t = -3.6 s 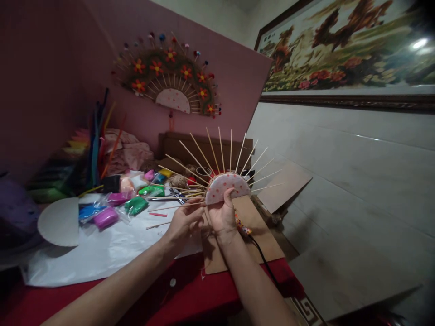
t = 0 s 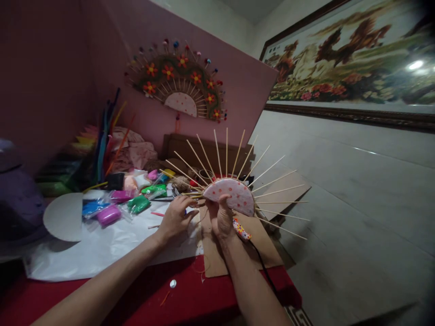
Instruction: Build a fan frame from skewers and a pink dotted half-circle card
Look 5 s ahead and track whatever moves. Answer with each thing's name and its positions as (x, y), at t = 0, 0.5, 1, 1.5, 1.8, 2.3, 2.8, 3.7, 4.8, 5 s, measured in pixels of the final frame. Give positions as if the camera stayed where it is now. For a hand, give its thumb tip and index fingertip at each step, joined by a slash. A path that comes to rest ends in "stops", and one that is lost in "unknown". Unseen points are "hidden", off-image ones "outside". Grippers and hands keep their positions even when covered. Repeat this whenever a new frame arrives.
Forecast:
pink dotted half-circle fan frame with skewers: (230, 195) (194, 189) (154, 183) (154, 179) (161, 181) (161, 177) (130, 149) (127, 156) (166, 185) (173, 189)
thin jute twine: (196, 200) (193, 198) (191, 196) (188, 194) (193, 198) (210, 196) (201, 176) (231, 162) (225, 182) (224, 178)
left hand: (197, 210)/(200, 206) (204, 213)/(206, 189) unknown

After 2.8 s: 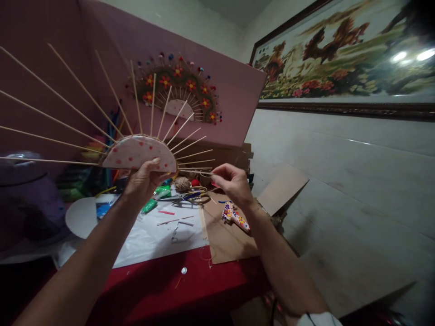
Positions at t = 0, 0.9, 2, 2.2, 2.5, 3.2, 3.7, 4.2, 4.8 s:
pink dotted half-circle fan frame with skewers: (139, 154) (137, 160) (172, 183) (178, 187) (182, 189) (178, 188) (176, 188) (169, 183) (174, 187)
thin jute twine: (202, 173) (228, 159) (224, 178) (223, 174) (223, 173) (228, 177) (229, 177) (235, 189) (225, 184)
left hand: (160, 160)/(157, 154) (154, 164)/(155, 161) (184, 189)/(186, 188) (190, 194)/(192, 193) (192, 197)/(197, 196) (192, 196)/(193, 194) (189, 195)/(190, 192) (183, 189)/(184, 186) (184, 195)/(186, 193)
right hand: (213, 177)/(211, 177) (240, 152)/(243, 154) (237, 164)/(239, 168) (231, 160)/(235, 163) (230, 157)/(234, 160) (239, 164)/(242, 166) (240, 166)/(243, 169) (246, 188)/(247, 190) (237, 175)/(237, 177)

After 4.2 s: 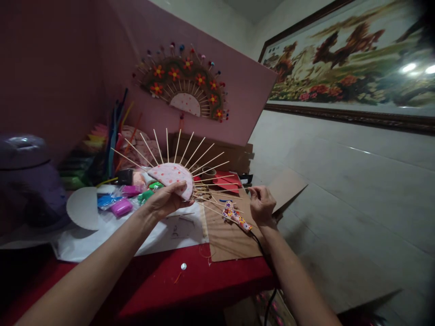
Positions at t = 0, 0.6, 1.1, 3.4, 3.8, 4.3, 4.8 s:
pink dotted half-circle fan frame with skewers: (173, 178) (178, 182) (177, 181) (175, 178) (179, 168) (182, 171) (186, 173)
thin jute twine: (238, 188) (229, 183) (228, 185) hidden (200, 185) (203, 187) hidden
left hand: (187, 185)/(188, 182) (188, 191)/(189, 189) (184, 186)/(186, 185) (186, 177)/(187, 175) (191, 168)/(192, 167) (196, 172)/(199, 169) (191, 170)/(193, 169)
right hand: (250, 188)/(250, 191) (241, 174)/(241, 176) (242, 178)/(242, 180) unknown

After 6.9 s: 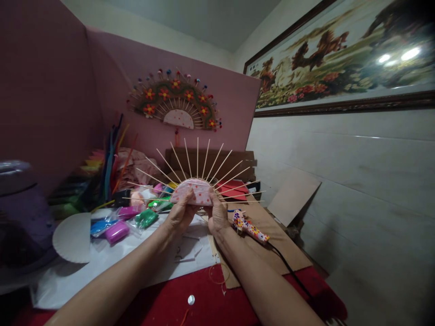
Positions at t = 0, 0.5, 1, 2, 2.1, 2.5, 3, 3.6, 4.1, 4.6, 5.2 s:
left hand: (194, 190)/(196, 186) (188, 185)/(194, 183) (187, 185)/(192, 183) (193, 190)/(198, 188) (193, 191)/(199, 190) (194, 194)/(196, 190) (191, 195)/(190, 196) (187, 194)/(190, 192) (187, 193)/(188, 190) (187, 193)/(183, 193) (201, 197)/(198, 190)
right hand: (209, 189)/(209, 188) (208, 190)/(207, 189) (207, 191)/(208, 191) (206, 191)/(205, 191) (206, 191)/(205, 191) (205, 192)/(205, 191) (205, 190)/(206, 187) (199, 195)/(201, 182) (193, 202)/(197, 188) (202, 193)/(201, 186) (217, 187)/(205, 191)

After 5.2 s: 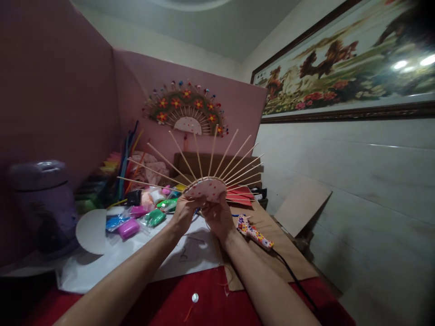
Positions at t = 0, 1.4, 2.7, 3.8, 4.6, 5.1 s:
pink dotted half-circle fan frame with skewers: (205, 189) (219, 205) (215, 207) (211, 203) (214, 222) (205, 241)
thin jute twine: hidden (198, 193) (202, 201) hidden hidden (241, 197)
left hand: (207, 199)/(204, 193) (200, 192)/(198, 194) (208, 205)/(206, 204) (211, 198)/(216, 201) (217, 218)/(225, 198) (210, 235)/(219, 208)
right hand: (223, 190)/(211, 194) (223, 187)/(218, 187) (221, 190)/(213, 190) unknown

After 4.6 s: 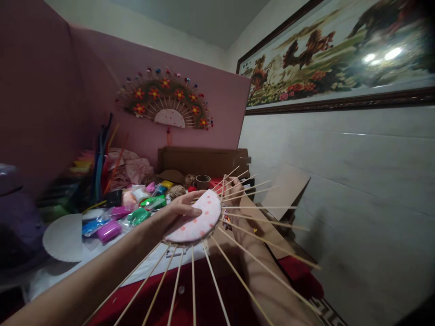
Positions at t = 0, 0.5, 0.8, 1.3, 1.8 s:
pink dotted half-circle fan frame with skewers: (197, 217) (188, 237) (177, 238) (179, 204) (177, 188)
thin jute twine: hidden (226, 190) (228, 189) (223, 184) (225, 170)
left hand: (199, 213)/(208, 193) (192, 231)/(203, 203) (182, 230)/(194, 204) (181, 202)/(187, 192) (180, 185)/(182, 176)

